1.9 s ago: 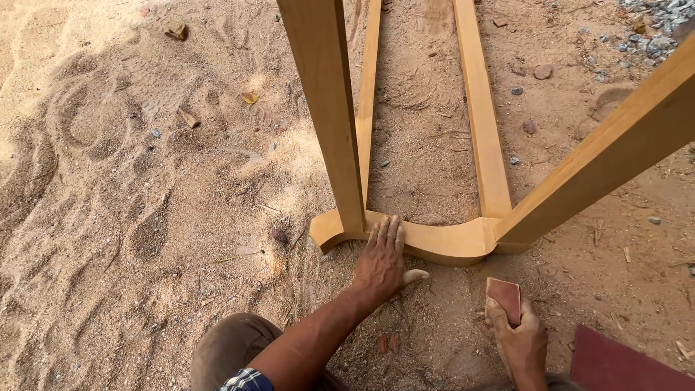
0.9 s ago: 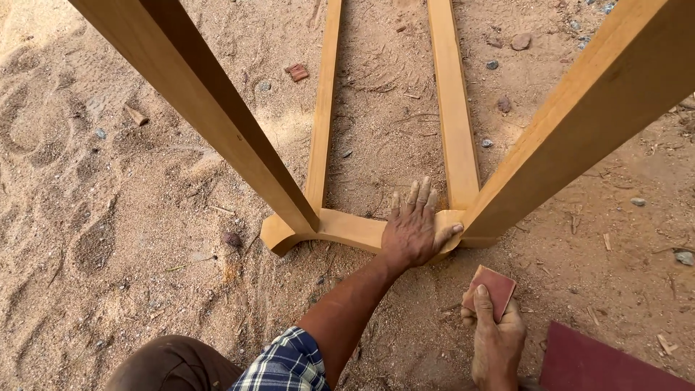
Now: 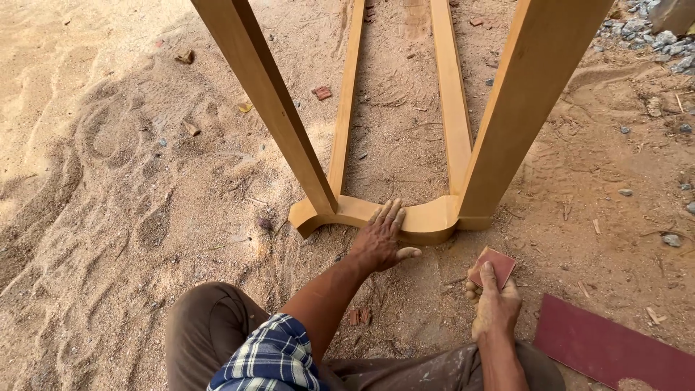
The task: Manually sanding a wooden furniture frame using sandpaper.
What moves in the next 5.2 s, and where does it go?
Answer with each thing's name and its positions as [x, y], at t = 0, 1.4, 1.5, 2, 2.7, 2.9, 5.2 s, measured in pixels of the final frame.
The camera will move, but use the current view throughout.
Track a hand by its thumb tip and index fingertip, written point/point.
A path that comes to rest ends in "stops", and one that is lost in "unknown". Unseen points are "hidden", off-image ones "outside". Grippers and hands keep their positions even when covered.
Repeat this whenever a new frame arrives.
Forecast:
small folded piece of red sandpaper: [492, 268] [490, 276] [493, 281] [508, 290] [474, 280] [462, 274] hidden
left hand: [419, 255]/[402, 208] [392, 264]/[385, 222] [369, 250]/[375, 217] [347, 277]/[333, 273] [337, 216]/[319, 190] [337, 214]/[321, 196] [285, 11]/outside
right hand: [487, 266]/[482, 267] [479, 271]/[487, 266] [481, 276]/[511, 266] [496, 284]/[541, 274] [449, 285]/[489, 261] [456, 275]/[476, 258] unknown

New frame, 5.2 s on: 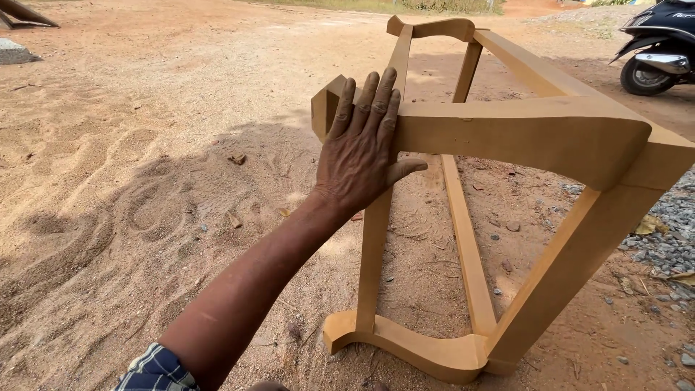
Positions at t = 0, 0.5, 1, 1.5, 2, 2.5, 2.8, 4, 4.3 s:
small folded piece of red sandpaper: hidden hidden outside [670, 206] [479, 143] [613, 150] [458, 124] [472, 121] [554, 137]
left hand: [426, 170]/[393, 93] [513, 214]/[477, 134] [412, 127]/[398, 78] [410, 61]/[368, 82] [393, 97]/[361, 88] [387, 90]/[363, 79] [383, 92]/[359, 82] [387, 81]/[358, 80] [385, 80]/[356, 78]

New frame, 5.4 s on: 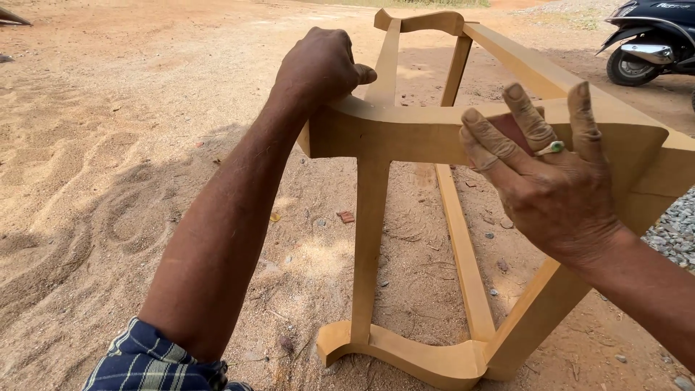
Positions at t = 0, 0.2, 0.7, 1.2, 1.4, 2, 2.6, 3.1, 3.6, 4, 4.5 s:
small folded piece of red sandpaper: [507, 135] [490, 121] [497, 131] [408, 134] [543, 155] [510, 153] [444, 145] [430, 125] [503, 127] [519, 133] [425, 125]
left hand: [373, 72]/[344, 71] [374, 71]/[347, 73] [377, 71]/[349, 68] [375, 68]/[346, 69] [376, 65]/[348, 69] [378, 66]/[347, 73] [380, 64]/[345, 62] [373, 64]/[340, 58] [375, 57]/[339, 58] [371, 56]/[341, 60] [368, 52]/[337, 54]
right hand: [491, 156]/[473, 135] [490, 145]/[464, 128] [491, 151]/[465, 133] [407, 151]/[385, 130] [533, 179]/[512, 155] [506, 180]/[476, 164] [445, 163]/[419, 149] [428, 150]/[406, 132] [480, 149]/[461, 129] [509, 154]/[486, 140] [416, 138]/[401, 111]

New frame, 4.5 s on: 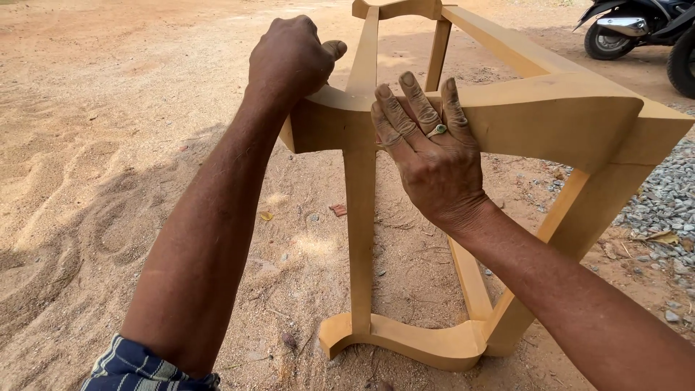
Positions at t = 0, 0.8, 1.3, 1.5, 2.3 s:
small folded piece of red sandpaper: [405, 117] [625, 272] [475, 284] [404, 209] [496, 136]
left hand: [344, 47]/[312, 51] [333, 19]/[312, 27] [504, 308]/[489, 267] [409, 215]/[411, 182] [495, 154]/[513, 118]
right hand: [396, 131]/[379, 105] [676, 276]/[655, 254] [501, 282]/[481, 264] [522, 201]/[519, 188] [569, 41]/[552, 72]

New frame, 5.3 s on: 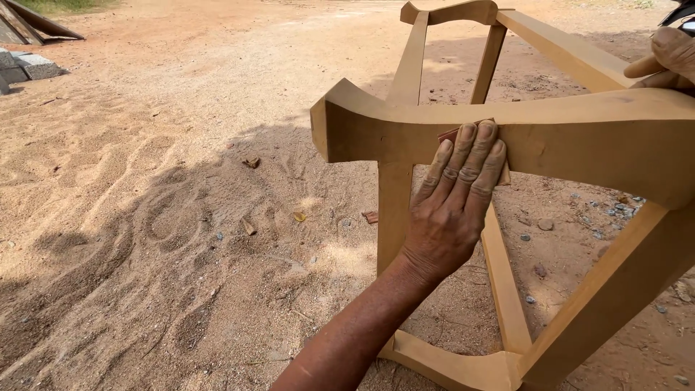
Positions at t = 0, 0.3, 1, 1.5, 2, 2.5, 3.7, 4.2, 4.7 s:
small folded piece of red sandpaper: [475, 150] [468, 143] [581, 157] [617, 167] [609, 148] [527, 150] [450, 153] [507, 144] [540, 142]
left hand: [464, 175]/[481, 139] [472, 171]/[495, 134] [579, 192]/[609, 147] [608, 203]/[640, 160] [581, 183]/[614, 137] [531, 180]/[560, 142] [444, 191]/[476, 160] [477, 184]/[519, 155] [514, 183]/[550, 149]

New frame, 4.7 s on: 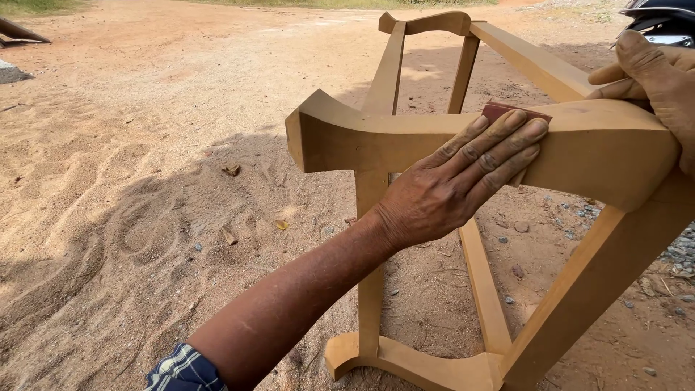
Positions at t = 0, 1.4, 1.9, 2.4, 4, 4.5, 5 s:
small folded piece of red sandpaper: [514, 137] [457, 148] [475, 147] [513, 149] [481, 142] [487, 153] [576, 167]
left hand: [492, 177]/[524, 143] [452, 175]/[479, 143] [467, 179]/[494, 145] [494, 182]/[522, 145] [470, 176]/[498, 141] [476, 185]/[503, 150] [540, 209]/[573, 171]
right hand: [626, 48]/[603, 80] [633, 38]/[602, 76] [641, 39]/[605, 75] [651, 41]/[608, 73] unknown

